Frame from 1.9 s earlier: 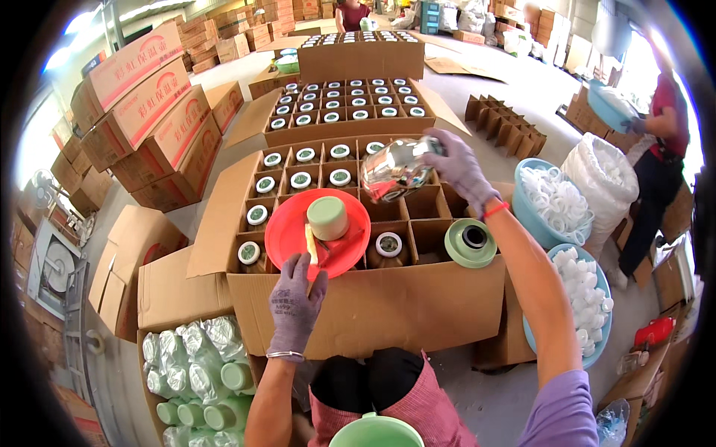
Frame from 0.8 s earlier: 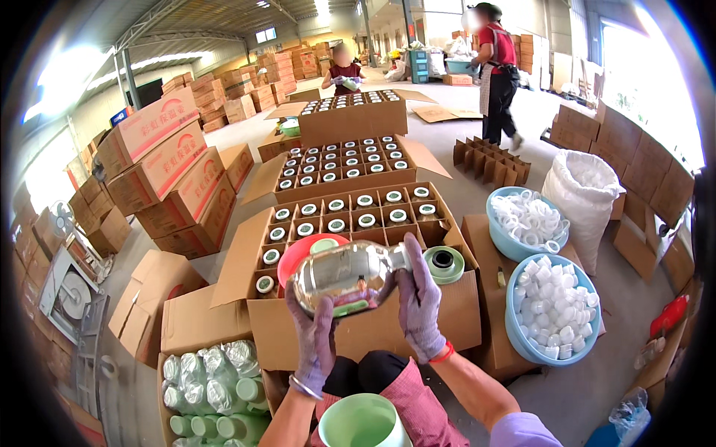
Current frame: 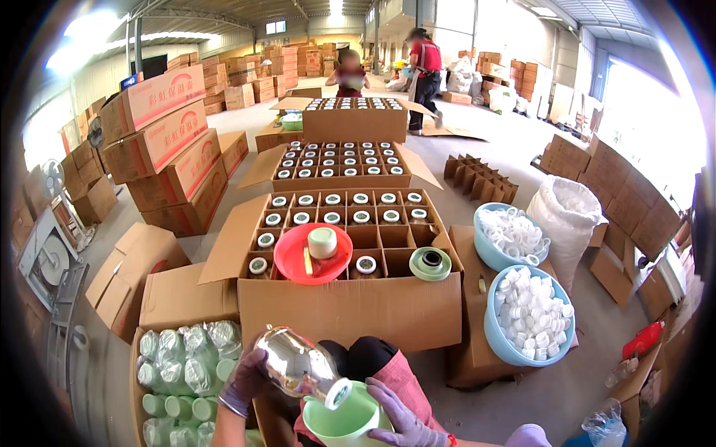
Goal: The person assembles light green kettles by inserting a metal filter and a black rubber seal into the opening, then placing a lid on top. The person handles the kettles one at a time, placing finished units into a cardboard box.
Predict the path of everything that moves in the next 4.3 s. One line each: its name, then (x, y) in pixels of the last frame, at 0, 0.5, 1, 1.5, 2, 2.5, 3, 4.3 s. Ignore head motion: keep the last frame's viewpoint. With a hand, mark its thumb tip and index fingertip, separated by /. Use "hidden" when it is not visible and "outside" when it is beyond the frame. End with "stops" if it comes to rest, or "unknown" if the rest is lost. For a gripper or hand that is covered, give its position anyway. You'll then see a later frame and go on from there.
silver glass flask liner: (300, 364) (282, 433) (320, 421) (340, 407) (362, 411) (357, 405) (357, 405) hidden
light green kettle body: (345, 418) outside (292, 428) (293, 409) (365, 420) (361, 413) (361, 413) outside
round green kettle base with black center: (431, 263) (431, 263) (431, 263) (431, 263) (426, 261) (347, 308) (338, 379) (423, 443)
left hand: (276, 363)/(276, 337) (283, 444)/(271, 421) (286, 442)/(283, 420) (288, 425)/(288, 402) (360, 423)/(359, 398) (347, 321)/(350, 298) (349, 415)/(352, 379) (376, 424)/(385, 427)
right hand: (369, 437)/(372, 388) outside/(393, 431) (330, 441)/(302, 390) (338, 429)/(332, 377) (434, 271)/(423, 258) (356, 323)/(359, 287) (392, 339)/(383, 340) outside/(397, 435)

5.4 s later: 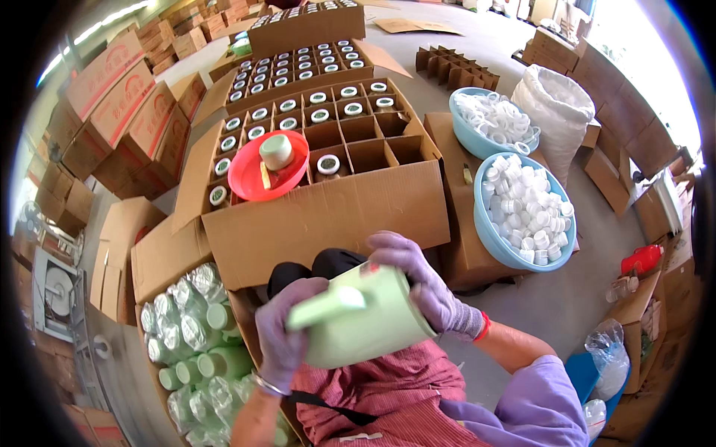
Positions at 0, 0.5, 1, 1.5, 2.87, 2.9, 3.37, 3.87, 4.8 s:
light green kettle body: (360, 315) (355, 293) (278, 314) (267, 325) (274, 307) (274, 308) (268, 328) (271, 329) (238, 271)
round green kettle base with black center: (415, 296) (410, 275) (293, 279) (249, 286) (284, 280) (283, 281) (241, 281) (223, 285) hidden
red-handled pronged wrench: (270, 172) (270, 172) (270, 172) (287, 178) (303, 252) (297, 252) (289, 177) stops
left hand: (326, 312)/(327, 300) (333, 309)/(329, 292) (241, 309)/(245, 303) (243, 322)/(247, 315) (228, 315)/(232, 309) (228, 316)/(231, 311) (237, 348)/(223, 305) (246, 358)/(257, 346) (248, 314)/(253, 294)
right hand: (395, 266)/(384, 241) (402, 244)/(380, 237) (302, 285)/(280, 246) (300, 179)/(297, 175) (297, 266)/(308, 262) (294, 267)/(304, 261) (298, 176)/(292, 174) (284, 161)/(281, 154) (508, 215)/(514, 201)

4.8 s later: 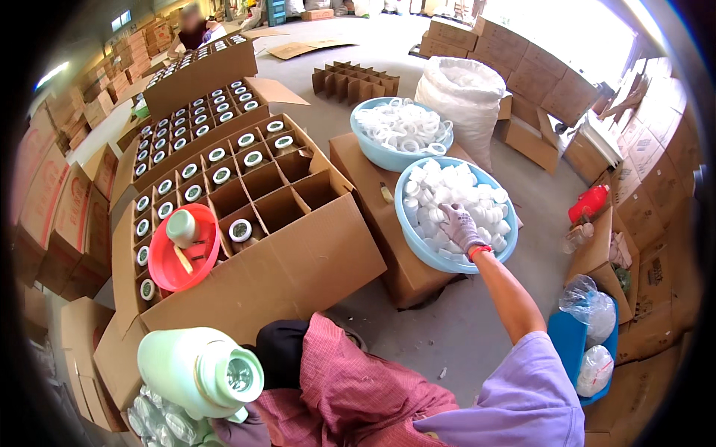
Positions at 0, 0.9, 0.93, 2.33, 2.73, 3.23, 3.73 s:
light green kettle body: (192, 369) (183, 373) (181, 372) (282, 406) (354, 413) (349, 419) (339, 418)
light green cup lid: (182, 227) (182, 227) (182, 227) (239, 345) (304, 382) (295, 408) (287, 394)
left hand: (219, 404)/(215, 384) (218, 407)/(214, 389) (215, 406)/(211, 389) (249, 421)/(233, 399) outside/(288, 429) (329, 440)/(309, 416) (192, 429)/(193, 434)
right hand: (443, 222)/(445, 206) (229, 351)/(214, 301) (225, 349)/(211, 299) (228, 341)/(227, 339) (196, 266)/(200, 243) (285, 402)/(272, 395) (203, 282)/(187, 259)

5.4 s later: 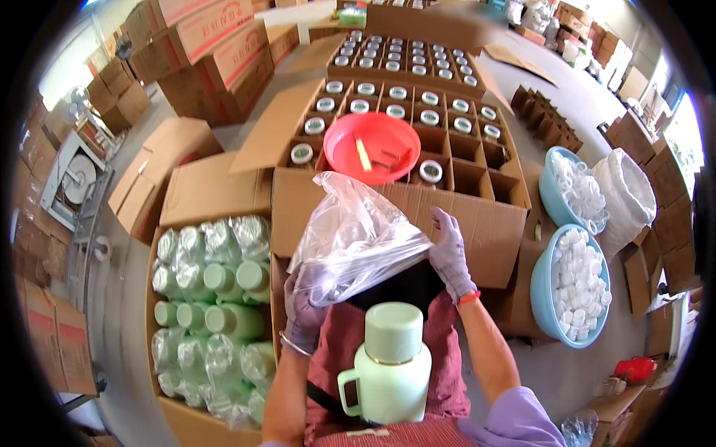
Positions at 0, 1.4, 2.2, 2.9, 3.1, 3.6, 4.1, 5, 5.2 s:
light green kettle body: (392, 382) (226, 330) (254, 328) (254, 321) (254, 321) (254, 321) (254, 321) hidden hidden
small knife with pale yellow handle: (362, 154) (362, 154) (362, 154) (362, 154) (362, 154) (362, 154) (362, 154) (364, 278) (375, 298)
clear plastic bag: (356, 238) (223, 334) (252, 323) (254, 315) (254, 315) (254, 315) (254, 315) hidden hidden
light green kettle body: (243, 322) hidden (232, 319) (362, 394) (389, 399) (384, 394) (387, 365) (278, 254) (291, 252)
light green cup lid: (218, 320) hidden (215, 316) (315, 338) (344, 370) (360, 339) (381, 126) stops
left hand: (327, 285)/(324, 269) (245, 353)/(245, 350) (235, 324)/(206, 305) (301, 285)/(366, 281) (343, 339)/(367, 335) (359, 385)/(367, 335) (369, 386)/(376, 312) (314, 297)/(294, 246) (336, 303)/(325, 256)
right hand: (423, 234)/(435, 211) (275, 310)/(266, 301) (261, 344)/(249, 321) (324, 375)/(323, 317) (380, 387)/(336, 347) (363, 366)/(354, 304) (377, 136)/(385, 118) (389, 300)/(377, 265) (398, 315)/(390, 291)

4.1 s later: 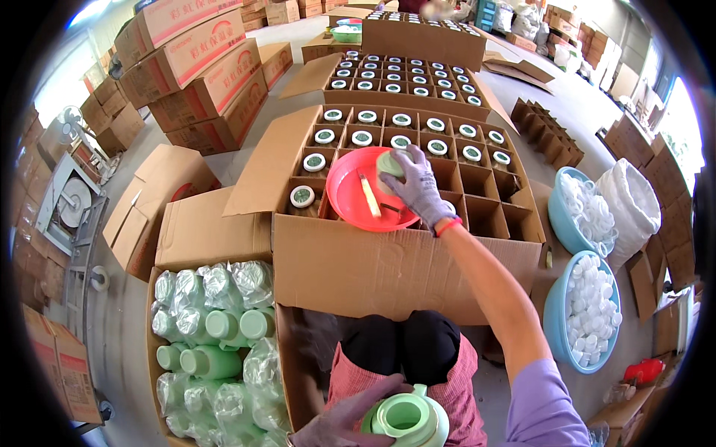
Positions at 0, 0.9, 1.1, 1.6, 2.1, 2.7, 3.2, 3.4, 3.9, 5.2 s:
small knife with pale yellow handle: (369, 196) (383, 352) (393, 368) (377, 371) (383, 358) (373, 385) (359, 427) (338, 434) (380, 241) (363, 201)
light green kettle body: (407, 421) (293, 342) (309, 340) (296, 325) (286, 323) (281, 317) (293, 323) (289, 331) (265, 312) (417, 431)
left hand: (392, 446)/(395, 376) (333, 375)/(310, 337) (356, 378)/(345, 345) (354, 366)/(342, 347) (350, 361)/(343, 343) (351, 364)/(329, 360) (351, 375)/(296, 363) (347, 375)/(284, 370) (273, 340)/(205, 317) (383, 393)/(392, 365)
right hand: (385, 178)/(394, 157) (412, 373)/(400, 343) (420, 385)/(413, 365) (414, 383)/(409, 362) (423, 383)/(411, 351) (389, 400)/(382, 386) (361, 423)/(360, 445) (349, 434)/outside (387, 252)/(390, 257) (438, 429)/(428, 386)

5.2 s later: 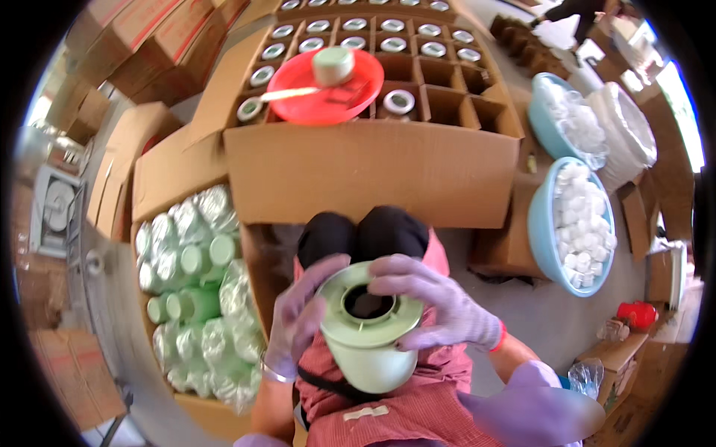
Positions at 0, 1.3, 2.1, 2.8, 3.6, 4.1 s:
light green kettle body: (373, 349) (382, 330) (372, 337) stops
round green kettle base with black center: (369, 304) (458, 116) (472, 111) stops
silver glass flask liner: (398, 105) (398, 105) (404, 71) (358, 115) (337, 97) (312, 291)
left hand: (325, 300)/(342, 268) (364, 307)/(377, 276) (330, 185)/(314, 150) (327, 150)/(269, 114) (238, 107)/(281, 93) (303, 332)/(285, 240)
right hand: (399, 347)/(377, 290) (447, 105)/(464, 99) (461, 61)/(455, 50) (439, 122)/(429, 92) (400, 193)/(419, 88) (434, 337)/(432, 297)

